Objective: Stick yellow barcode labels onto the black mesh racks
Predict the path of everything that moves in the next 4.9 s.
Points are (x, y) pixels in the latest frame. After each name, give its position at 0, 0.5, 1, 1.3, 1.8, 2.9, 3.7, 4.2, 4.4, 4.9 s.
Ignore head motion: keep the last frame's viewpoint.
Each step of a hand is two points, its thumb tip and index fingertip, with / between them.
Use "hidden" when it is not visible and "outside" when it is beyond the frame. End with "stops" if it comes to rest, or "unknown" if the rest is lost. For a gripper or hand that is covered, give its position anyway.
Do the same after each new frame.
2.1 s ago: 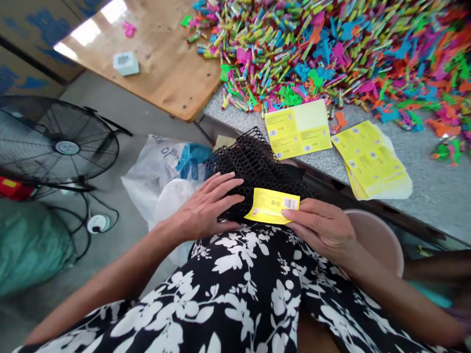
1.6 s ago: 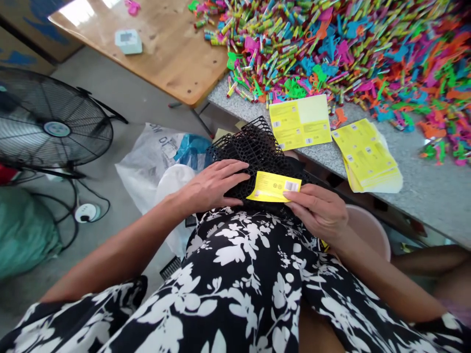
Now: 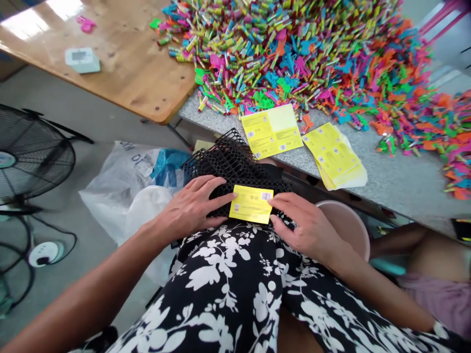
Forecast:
yellow label backing sheet: (272, 131) (272, 131) (272, 131) (272, 131) (272, 131) (272, 131) (281, 119) (284, 119) (286, 119) (286, 128)
yellow barcode label: (252, 204) (252, 197) (258, 204) (265, 199) (269, 187) (362, 227) hidden hidden hidden hidden
black mesh rack: (247, 206) (247, 202) (250, 206) (253, 201) (259, 190) (354, 228) hidden hidden hidden hidden
left hand: (223, 214)/(235, 196) (225, 213)/(235, 192) (229, 218)/(243, 187) (231, 216)/(250, 181) (270, 205)/(275, 169) (224, 166)/(227, 151) (286, 114)/(277, 119) (304, 103)/(296, 104) (301, 107)/(295, 108) (292, 114)/(290, 115)
right hand: (274, 216)/(265, 203) (240, 236)/(231, 207) (268, 222)/(272, 187) (270, 214)/(272, 177) (267, 205)/(276, 165) (360, 220)/(366, 210) (282, 135)/(288, 135) (295, 118)/(295, 121) (304, 119)/(295, 123) (308, 123)/(303, 126)

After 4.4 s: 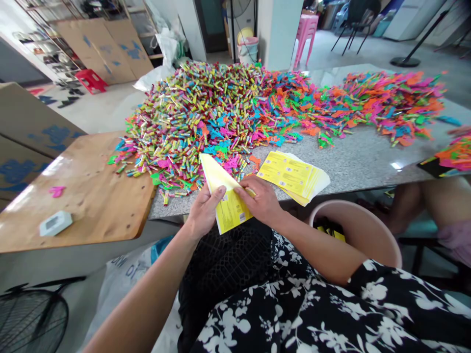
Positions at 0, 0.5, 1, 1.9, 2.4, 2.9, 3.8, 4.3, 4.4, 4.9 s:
yellow barcode label: hidden hidden (259, 172) (235, 264) (236, 274) (235, 272) (237, 274) stops
right hand: (237, 189)/(237, 190) (243, 188)/(244, 187) (268, 167)/(274, 173) (261, 271)/(249, 274) (260, 282)/(251, 284) (258, 281)/(248, 282) (258, 287)/(248, 277) (260, 274)/(242, 268) (260, 265)/(244, 260) (257, 272)/(243, 277)

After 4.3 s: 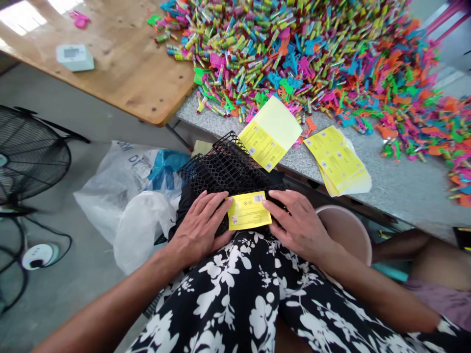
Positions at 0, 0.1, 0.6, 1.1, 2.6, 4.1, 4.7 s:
yellow label backing sheet: (270, 133) (270, 133) (270, 133) (270, 133) (270, 133) (283, 150) (288, 132)
yellow barcode label: (249, 211) (249, 210) (249, 210) (249, 207) (320, 201) hidden hidden
black mesh rack: (249, 214) (249, 214) (249, 213) (248, 212) (336, 217) hidden hidden
left hand: (231, 228)/(235, 201) (231, 228)/(236, 201) (231, 228)/(235, 202) (232, 229)/(235, 202) (238, 197)/(250, 178) (251, 28)/(276, 95) (287, 104)/(293, 109)
right hand: (271, 220)/(261, 205) (275, 212)/(265, 200) (271, 216)/(261, 212) (274, 212)/(266, 208) (358, 236)/(345, 226) (313, 151)/(299, 147) (298, 121)/(305, 114)

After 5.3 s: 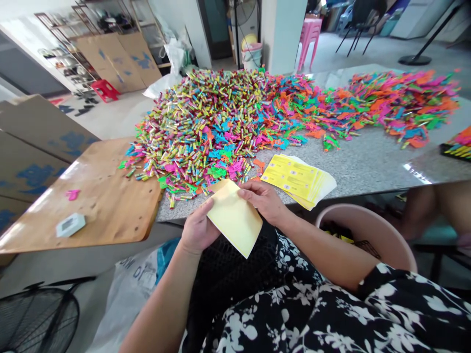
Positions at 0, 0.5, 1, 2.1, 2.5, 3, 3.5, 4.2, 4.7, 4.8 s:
yellow label backing sheet: (234, 217) (235, 217) (226, 192) (251, 201) stops
yellow barcode label: hidden hidden (280, 164) (246, 284) (242, 299) (245, 296) (248, 292) (239, 286) (240, 273) (242, 268)
yellow barcode label: hidden hidden (240, 187) (267, 203) stops
black mesh rack: hidden hidden hidden (252, 295) (248, 303) (247, 304) (250, 296) (241, 292) (241, 285) (244, 281)
left hand: (216, 198)/(229, 189) (215, 198)/(230, 193) (207, 187)/(207, 190) (238, 333)/(229, 290) (238, 333)/(229, 286) (237, 334)/(230, 288) (237, 324)/(237, 292) (229, 318)/(224, 286) (228, 308)/(223, 268) (229, 305)/(233, 271)
right hand: (238, 192)/(237, 194) (242, 191)/(241, 194) (285, 162)/(292, 170) (266, 282)/(254, 287) (262, 295)/(252, 298) (262, 292)/(253, 296) (265, 292)/(255, 291) (249, 315)/(228, 291) (269, 267)/(246, 255) (269, 266)/(246, 254)

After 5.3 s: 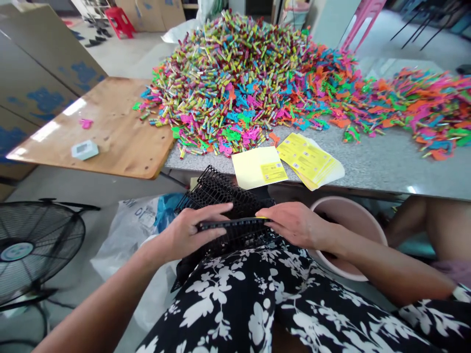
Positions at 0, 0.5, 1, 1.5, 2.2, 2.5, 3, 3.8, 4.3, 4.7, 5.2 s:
yellow label backing sheet: (258, 167) (258, 167) (255, 164) (260, 154) (242, 180) (244, 180) (247, 184) (246, 189) (211, 181) hidden hidden
yellow barcode label: (273, 173) (273, 173) (269, 167) (274, 152) hidden hidden hidden hidden (261, 154) (265, 172) (232, 226)
left hand: (221, 231)/(233, 212) (222, 211)/(224, 199) (241, 203)/(239, 186) (222, 153)/(236, 159) (239, 175)/(237, 170) (242, 177)/(242, 175) (238, 177)/(239, 174) (239, 183)/(241, 182) (190, 180)/(190, 175) unknown

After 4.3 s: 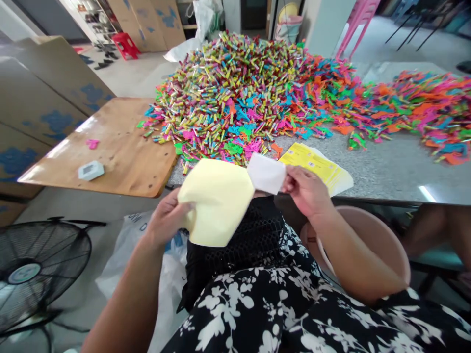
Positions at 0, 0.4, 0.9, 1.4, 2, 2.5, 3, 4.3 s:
yellow barcode label: (266, 174) (265, 197) (221, 268) (245, 272) (229, 273) (227, 269) (233, 258) (239, 256)
black mesh rack: hidden (245, 257) (245, 257) (245, 257) (246, 245) stops
right hand: (287, 166)/(290, 178) (294, 199)/(289, 196) (269, 264)/(256, 264) (281, 255)/(275, 252) (265, 258)/(258, 258) (260, 260)/(253, 260) (261, 258)/(255, 257) (257, 263)/(256, 250)

